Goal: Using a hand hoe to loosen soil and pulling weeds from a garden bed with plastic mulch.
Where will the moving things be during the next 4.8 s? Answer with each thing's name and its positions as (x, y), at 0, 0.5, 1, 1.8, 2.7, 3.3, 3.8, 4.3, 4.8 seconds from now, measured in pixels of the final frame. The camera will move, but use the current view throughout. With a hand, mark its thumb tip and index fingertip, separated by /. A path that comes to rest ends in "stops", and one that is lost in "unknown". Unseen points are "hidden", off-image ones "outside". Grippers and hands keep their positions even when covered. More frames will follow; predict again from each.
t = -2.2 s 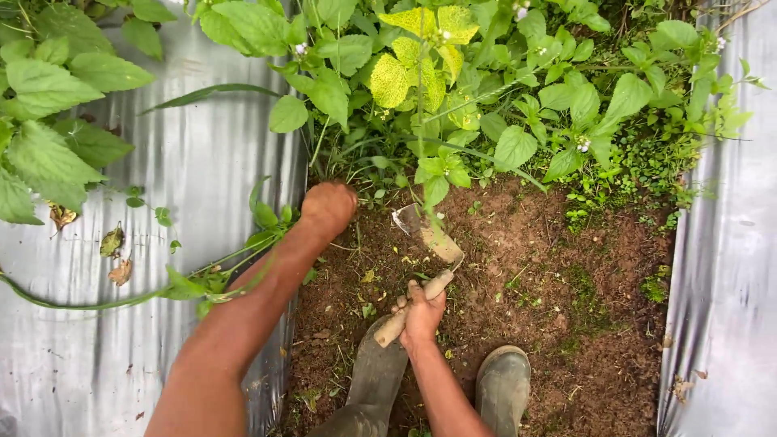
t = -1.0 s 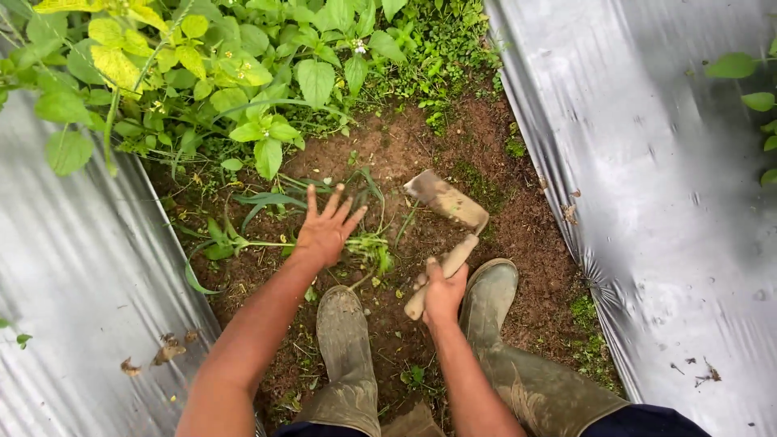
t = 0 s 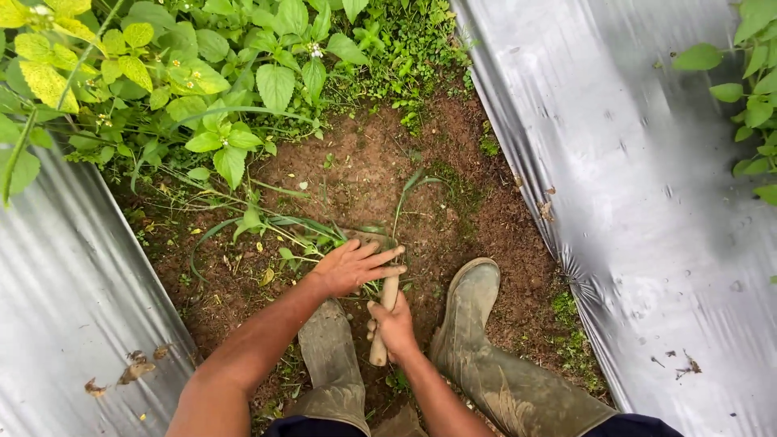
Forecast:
hand hoe with wooden handle: (391, 279) (393, 270) (406, 265) (441, 262) (435, 263) (434, 262) (427, 255) (376, 153) (362, 134)
bunch of grassy weeds: (310, 239) (326, 235) (309, 248) (314, 251) (281, 215) (309, 258) (293, 248) (230, 220) (233, 218)
left hand: (355, 289)/(401, 266) (354, 277)/(404, 246) (342, 280)/(341, 256) (365, 291)/(377, 239) (299, 231)/(331, 193) (361, 312)/(364, 247) (313, 268)/(332, 251) (258, 225)/(261, 215) (265, 228)/(265, 212)
right hand: (371, 299)/(380, 293) (370, 298)/(378, 292) (383, 289)/(389, 289) (410, 279)/(416, 282) (397, 280)/(407, 291) (393, 282)/(403, 288) (388, 286)/(400, 285) (339, 187)/(349, 184) (324, 167)/(337, 167)

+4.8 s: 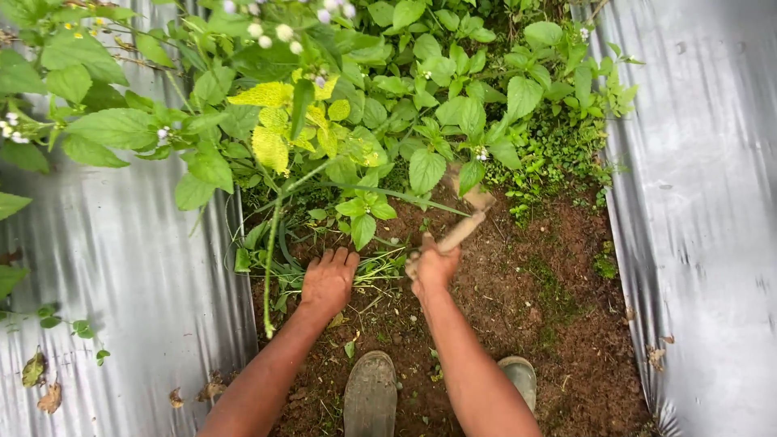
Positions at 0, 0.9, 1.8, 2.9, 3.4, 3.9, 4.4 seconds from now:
hand hoe with wooden handle: (470, 220) (443, 218) (464, 240) (424, 245) (442, 227) (394, 252) (409, 237)
bunch of grassy weeds: (321, 257) (315, 251) (313, 254) (307, 240) (310, 239) (302, 241) (298, 241)
left hand: (345, 275)/(350, 260) (337, 270)/(344, 256) (333, 276)/(341, 260) (334, 262)/(338, 256) (337, 263)/(337, 254) (326, 265)/(328, 254) (322, 264)/(322, 254)
right hand: (424, 240)/(434, 242) (410, 249)/(421, 245) (415, 269)/(428, 264) (391, 283)/(403, 278) (396, 260)/(409, 255) (377, 291)/(388, 283) (381, 273)/(394, 268)

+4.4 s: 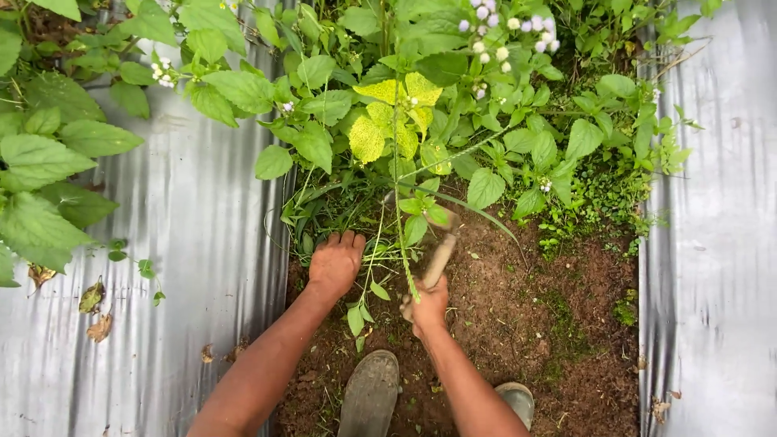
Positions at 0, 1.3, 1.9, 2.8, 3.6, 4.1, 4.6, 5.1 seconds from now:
hand hoe with wooden handle: (444, 246) (436, 221) (416, 219) (437, 250) (441, 288) (494, 299) (458, 325) (426, 239)
bunch of grassy weeds: (336, 228) (334, 223) (334, 224) (337, 232) (354, 236) (336, 282) (367, 285) (326, 244)
left hand: (354, 254)/(356, 246) (352, 253)/(353, 243) (346, 252)/(349, 241) (344, 258)/(349, 248) (363, 269)/(384, 256) (350, 319)/(357, 299) (394, 306)/(402, 301) (346, 261)/(347, 255)
right hand: (412, 274)/(424, 273) (405, 259)/(414, 253) (394, 247)/(405, 237) (408, 287)/(417, 283) (411, 327)/(421, 322) (454, 317)/(461, 320) (427, 359)/(436, 358) (394, 274)/(401, 270)

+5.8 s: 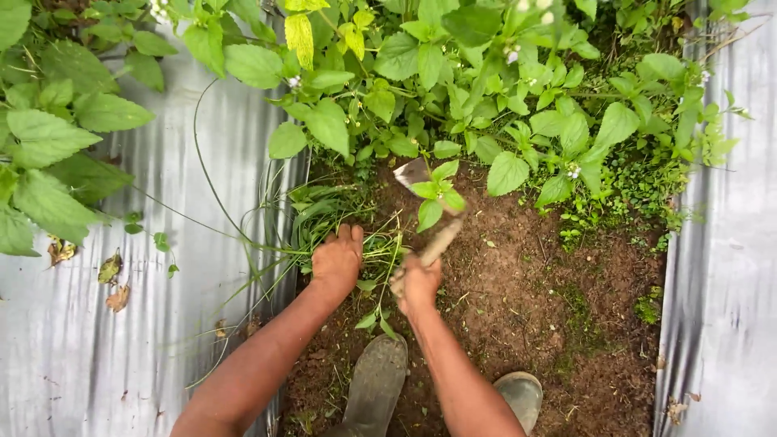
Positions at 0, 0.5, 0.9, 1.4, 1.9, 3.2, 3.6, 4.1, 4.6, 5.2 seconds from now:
hand hoe with wooden handle: (449, 228) (443, 249) (431, 236) (447, 250) (448, 253) (486, 275) stops
bunch of grassy weeds: (336, 227) (345, 216) (328, 220) (338, 215) (341, 213) (351, 242) (361, 227) (379, 264) (369, 259) (377, 284)
left hand: (348, 253)/(351, 239) (359, 234)/(374, 215) (341, 250)/(345, 240) (359, 222)/(376, 197) (369, 219)/(369, 200) (364, 259)/(384, 210) (393, 235)/(404, 227) (450, 309)/(410, 247) (393, 279)/(401, 248) (430, 314)/(417, 259)
right hand: (402, 259)/(411, 254) (407, 285)/(416, 279) (397, 269)/(406, 267) (405, 273)/(417, 272) (409, 279)/(420, 277) (444, 298)/(455, 297) (446, 299)/(457, 297) (450, 302)/(461, 298) stops

